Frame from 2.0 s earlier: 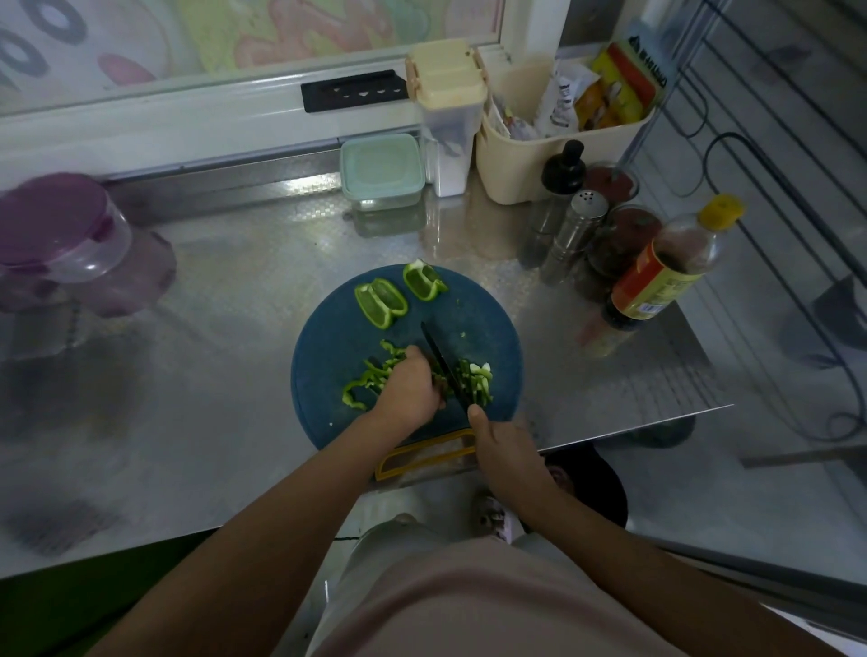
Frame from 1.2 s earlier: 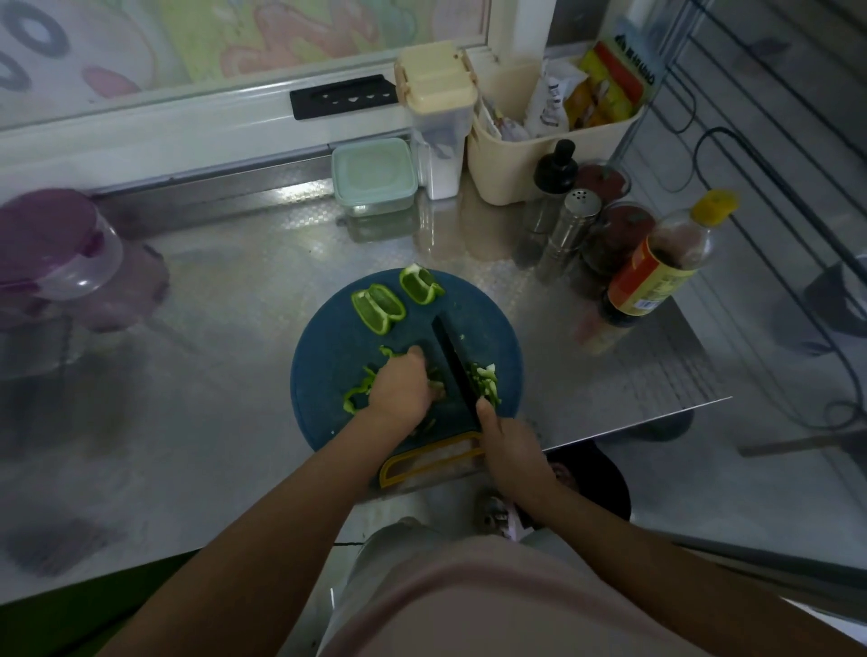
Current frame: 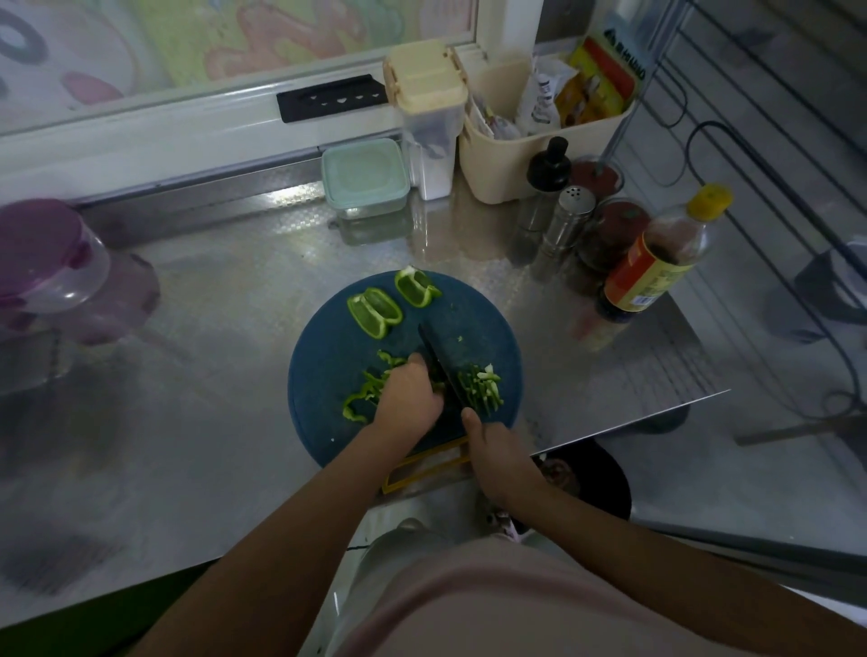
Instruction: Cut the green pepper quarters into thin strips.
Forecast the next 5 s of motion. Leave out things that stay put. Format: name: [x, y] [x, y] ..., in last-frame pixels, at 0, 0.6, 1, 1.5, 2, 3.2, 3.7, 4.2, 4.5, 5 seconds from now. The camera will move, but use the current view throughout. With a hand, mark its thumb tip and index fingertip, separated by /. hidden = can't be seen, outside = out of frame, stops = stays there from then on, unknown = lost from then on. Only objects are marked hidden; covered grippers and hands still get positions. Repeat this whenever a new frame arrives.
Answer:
black kitchen knife: [444, 368] [450, 366] [466, 376] [450, 380] [441, 380] hidden [448, 381] [448, 381] [447, 378] [442, 377]
left hand: [432, 387]/[422, 373] [440, 385]/[429, 388] [441, 385]/[430, 386] [434, 389]/[427, 389] [422, 395]/[425, 393] [424, 392]/[420, 399] [432, 387]/[436, 405] [436, 384]/[438, 401] stops
right hand: [472, 413]/[466, 412] [448, 489]/[476, 421] [479, 416]/[486, 441] [475, 420]/[488, 460] [456, 435]/[461, 444] unknown

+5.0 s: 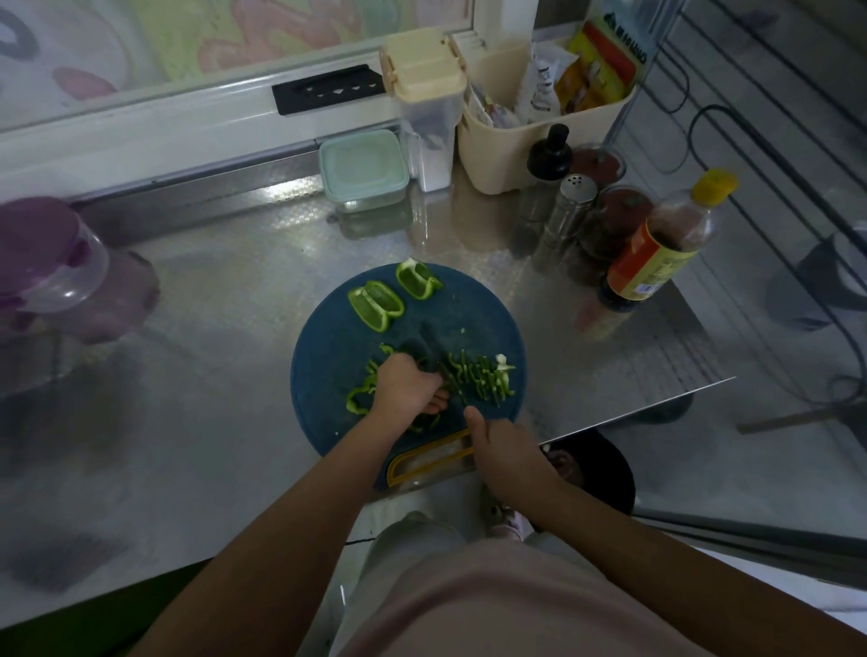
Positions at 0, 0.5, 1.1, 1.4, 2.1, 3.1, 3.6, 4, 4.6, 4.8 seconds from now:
black kitchen knife: [446, 368] [453, 359] [445, 368] [445, 366] [452, 365] [443, 382] [440, 379] [453, 360] [468, 369] [463, 368]
left hand: [435, 378]/[441, 388] [441, 382]/[440, 398] [445, 384]/[445, 398] [445, 385]/[444, 399] [448, 385]/[447, 396] [434, 392]/[443, 404] [434, 391]/[444, 400] [437, 390]/[445, 403] [434, 382]/[429, 329] [486, 432]/[490, 330]
right hand: [468, 513]/[473, 423] [466, 398]/[480, 432] [464, 465]/[478, 431] [472, 458]/[484, 391] [479, 400]/[488, 455] [479, 419]/[477, 421] [491, 425]/[494, 400] [478, 393]/[487, 445] [470, 389]/[509, 371] [463, 390]/[493, 361]

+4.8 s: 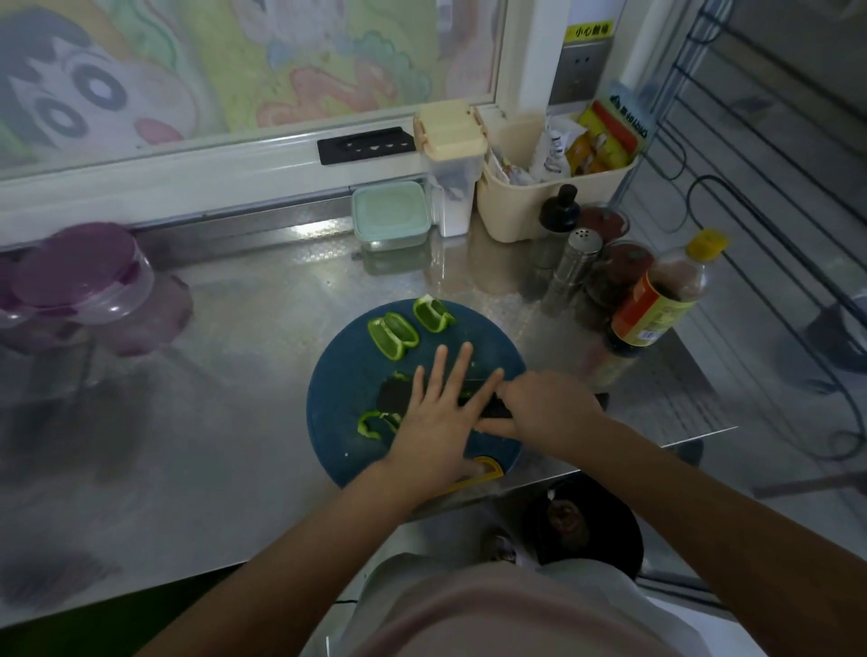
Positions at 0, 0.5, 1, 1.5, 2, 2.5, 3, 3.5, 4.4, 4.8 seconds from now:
black kitchen knife: [471, 397] [501, 398] [527, 405] [427, 411] [479, 366] [484, 355] [485, 358] [479, 390] stops
green pepper quarter: [393, 335] [393, 335] [393, 335] [393, 335] [393, 335] [398, 329] [423, 356] [459, 378] [467, 390] [464, 390]
pile of green pepper strips: [490, 408] [490, 408] [490, 408] [397, 422] [415, 393] stops
left hand: [490, 462]/[498, 362] [463, 427]/[439, 364] [407, 397]/[384, 359] [373, 390]/[345, 364] [392, 368]/[360, 320] [414, 356]/[389, 304] [418, 346]/[409, 332] [452, 378]/[450, 349] [477, 406]/[464, 377] [474, 404]/[470, 388]
right hand: [470, 417]/[500, 393] [526, 419]/[562, 421] [525, 438]/[528, 470] [428, 455]/[444, 489] [489, 399]/[493, 449] [496, 386]/[503, 422] [497, 388]/[501, 427] [499, 435]/[505, 471] [503, 435]/[505, 473] [494, 432]/[503, 469]

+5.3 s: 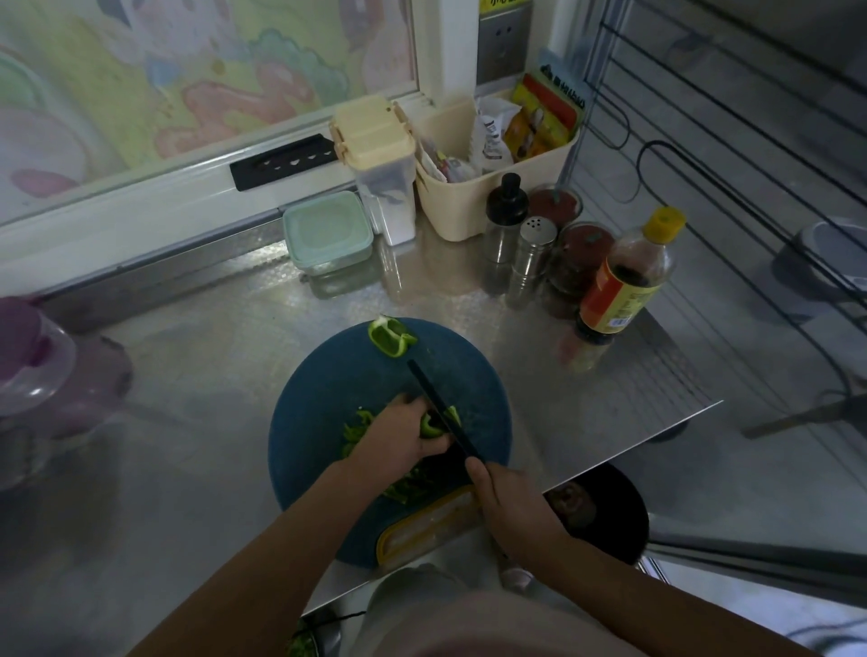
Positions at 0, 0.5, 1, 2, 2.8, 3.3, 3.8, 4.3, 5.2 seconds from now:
black kitchen knife: [442, 410] [442, 387] [455, 393] [444, 410] [453, 408] [448, 426] [443, 421] [436, 407] [452, 435]
left hand: [453, 439]/[446, 408] [451, 446]/[441, 406] [456, 433]/[435, 405] [453, 438]/[433, 404] [455, 443]/[426, 406] stops
right hand: [468, 460]/[479, 494] [455, 424]/[458, 462] [480, 436]/[497, 492] [468, 455]/[479, 499] [472, 449]/[494, 497] [473, 470]/[498, 517] [474, 472]/[495, 515] [463, 442]/[471, 483] [483, 478]/[492, 517]

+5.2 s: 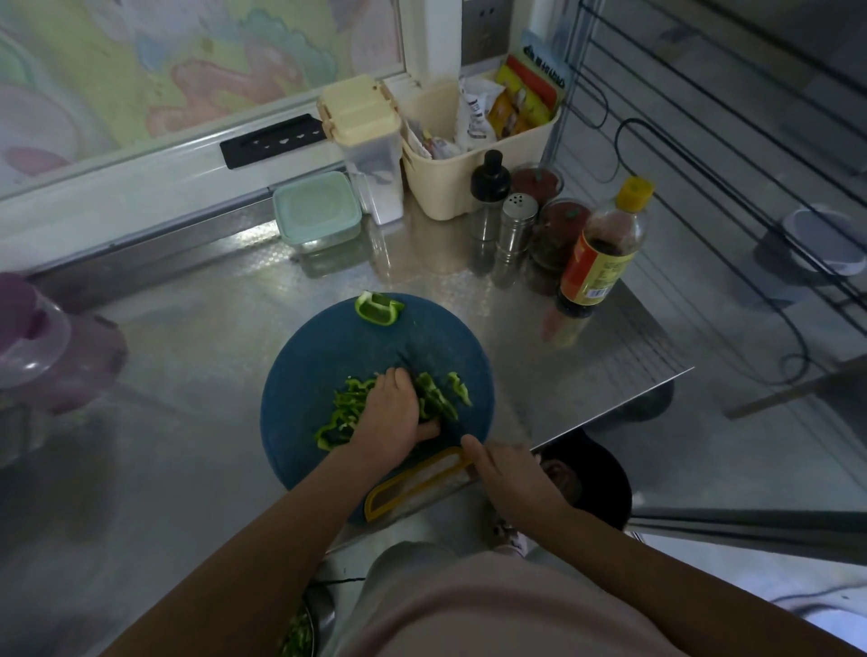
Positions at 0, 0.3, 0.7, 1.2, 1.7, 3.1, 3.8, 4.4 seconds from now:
black kitchen knife: [435, 397] [432, 395] [433, 391] [429, 376] [442, 366] [428, 394] [433, 381] [432, 373]
left hand: [440, 419]/[411, 379] [442, 415]/[415, 377] [441, 412]/[415, 378] [444, 411]/[415, 377] [445, 414]/[426, 369] [442, 413]/[412, 382] stops
right hand: [464, 435]/[473, 473] [462, 436]/[475, 472] [458, 426]/[475, 468] [451, 414]/[467, 458] [466, 397]/[478, 445] [452, 426]/[463, 445] [455, 418]/[475, 464] [458, 405]/[474, 454]

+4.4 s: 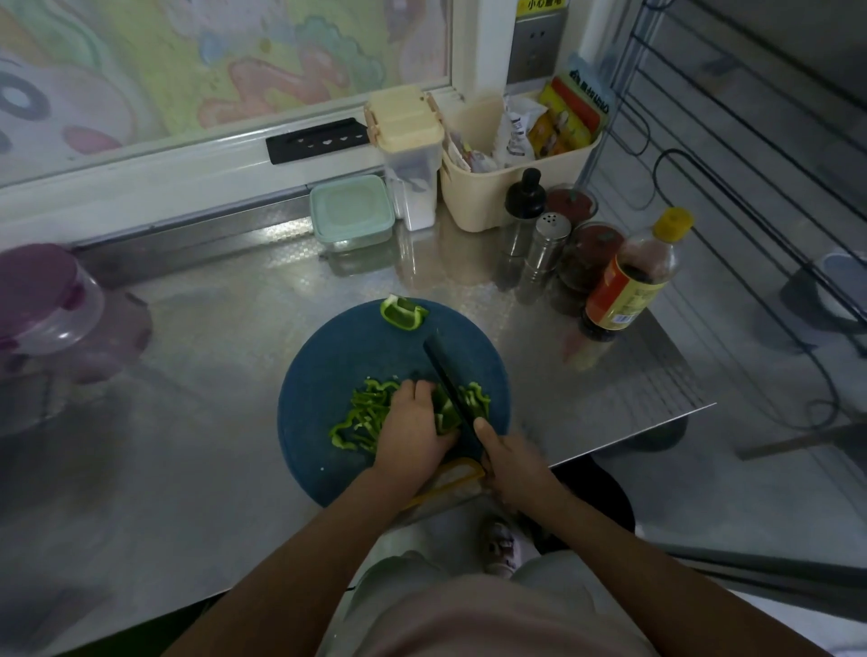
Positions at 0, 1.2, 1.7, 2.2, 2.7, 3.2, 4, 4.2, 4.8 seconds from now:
black kitchen knife: [452, 382] [445, 390] [436, 372] [444, 380] [463, 380] [458, 384] [451, 386] [450, 383] [450, 376]
right hand: [476, 416]/[487, 468] [463, 430]/[482, 483] [461, 415]/[460, 439] [468, 413]/[484, 464] [486, 417]/[502, 469] [485, 423]/[500, 478] [476, 424]/[492, 480] [476, 423]/[486, 476] [472, 408]/[479, 463]

